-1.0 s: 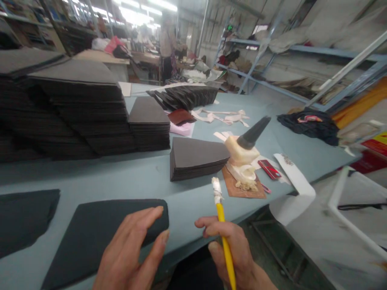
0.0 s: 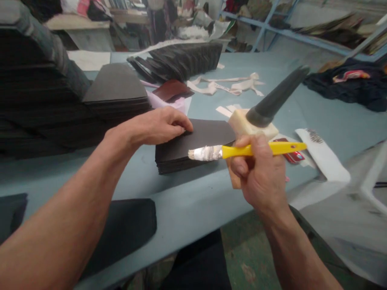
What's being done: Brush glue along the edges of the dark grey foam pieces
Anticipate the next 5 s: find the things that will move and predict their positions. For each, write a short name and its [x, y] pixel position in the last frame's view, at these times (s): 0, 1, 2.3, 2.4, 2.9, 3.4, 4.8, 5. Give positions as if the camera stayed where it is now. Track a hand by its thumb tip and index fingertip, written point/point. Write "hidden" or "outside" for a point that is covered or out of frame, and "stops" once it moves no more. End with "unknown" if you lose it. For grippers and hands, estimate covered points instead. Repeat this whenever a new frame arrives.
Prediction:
yellow-handled glue brush: [236, 151] [194, 140] [276, 108] [275, 109] [213, 132] [195, 134] [182, 92] [171, 90]
left hand: [182, 132]/[191, 134] [178, 131]/[189, 133] [178, 126]/[187, 131] [179, 127]/[188, 131] [176, 130]/[191, 132] [178, 128]/[188, 134] [197, 140]/[193, 147] [194, 140]/[193, 144]
right hand: [260, 128]/[237, 147] [177, 118]/[186, 143] [266, 92]/[264, 115] [262, 92]/[263, 117] [200, 107]/[202, 136] [185, 115]/[193, 145] [171, 77]/[181, 98] [157, 77]/[172, 100]

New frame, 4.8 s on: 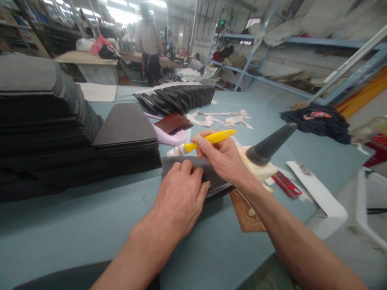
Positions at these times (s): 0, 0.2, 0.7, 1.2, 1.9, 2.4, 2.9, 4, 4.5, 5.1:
yellow-handled glue brush: [198, 143] [189, 142] [200, 141] [198, 139] [191, 147] [195, 145] [197, 145] [202, 134] [206, 128] [229, 133]
left hand: [207, 182]/[201, 186] [205, 181]/[201, 183] [204, 182]/[201, 180] [202, 182]/[201, 180] [198, 185]/[203, 177] [199, 184]/[203, 178] [201, 183]/[203, 177] [202, 183]/[203, 171] [201, 183]/[202, 171] [205, 183]/[202, 170]
right hand: [192, 135]/[195, 145] [179, 135]/[187, 148] [188, 135]/[194, 147] [184, 135]/[189, 146] [185, 148]/[186, 154] [189, 145]/[190, 152] [191, 143]/[193, 151] [186, 129]/[202, 142] [192, 132]/[207, 130] [213, 137]/[231, 137]

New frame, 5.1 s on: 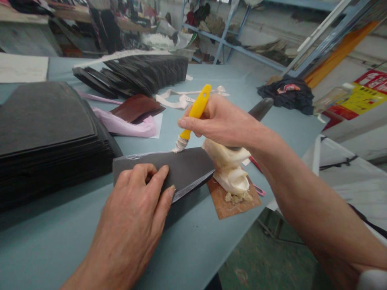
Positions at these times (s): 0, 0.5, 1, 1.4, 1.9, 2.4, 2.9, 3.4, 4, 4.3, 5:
yellow-handled glue brush: [192, 121] [211, 121] [209, 112] [188, 119] [127, 121] [101, 127] [150, 117] [274, 178] [284, 212] [288, 224] outside
left hand: [169, 187]/[169, 169] [171, 187]/[168, 169] [170, 186]/[168, 169] [169, 186]/[169, 169] [170, 187]/[169, 173] [170, 188]/[168, 181] [178, 193]/[169, 174] [173, 204]/[166, 167] [175, 203]/[165, 167] [174, 200]/[166, 169] [155, 192]/[161, 185]
right hand: [173, 128]/[195, 126] [195, 128]/[220, 126] [193, 118]/[216, 125] [175, 122]/[196, 132] [101, 122]/[133, 131] [56, 126]/[110, 142] [95, 75]/[145, 125] [291, 163]/[255, 168] [303, 203]/[271, 202] [309, 217]/[277, 211] outside

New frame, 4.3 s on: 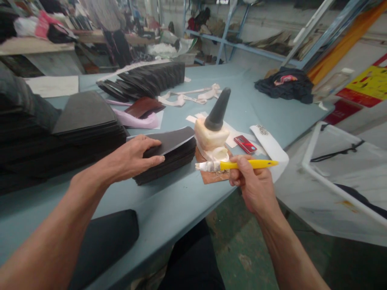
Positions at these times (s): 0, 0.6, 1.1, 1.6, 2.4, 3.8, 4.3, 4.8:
yellow-handled glue brush: [233, 166] [263, 185] [254, 188] [205, 205] [24, 269] [75, 272] [119, 265] [115, 238]
dark grey foam piece: [165, 143] [165, 141] [125, 176] [59, 275] outside outside outside outside
left hand: [163, 157]/[161, 145] [152, 155]/[156, 152] [92, 203]/[91, 212] outside outside unknown
right hand: [239, 156]/[231, 163] [266, 188]/[256, 182] [216, 199]/[219, 204] unknown

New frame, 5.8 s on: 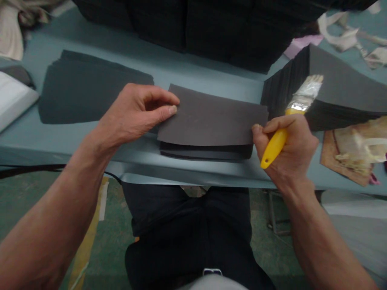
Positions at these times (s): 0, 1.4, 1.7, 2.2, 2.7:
yellow-handled glue brush: [289, 123] [281, 136] [281, 137] [279, 137] [278, 136]
dark grey foam piece: [212, 119] [208, 129] stops
left hand: [178, 112]/[180, 107] [177, 118]/[178, 115] [177, 119]/[177, 115] [176, 120]/[175, 116] [173, 121]/[175, 117]
right hand: [252, 128]/[263, 134] [251, 136]/[262, 143] [250, 138]/[260, 146] [250, 140]/[259, 147] [248, 142]/[255, 149]

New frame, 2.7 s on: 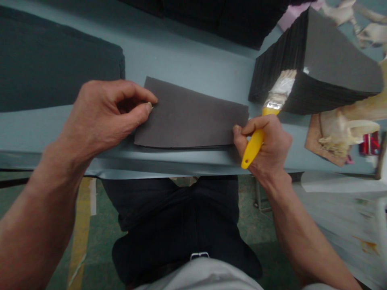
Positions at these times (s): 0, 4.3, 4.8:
yellow-handled glue brush: [266, 121] [265, 108] [261, 110]
right hand: [235, 129]/[243, 137] [245, 129]/[245, 133] [243, 131]/[243, 135]

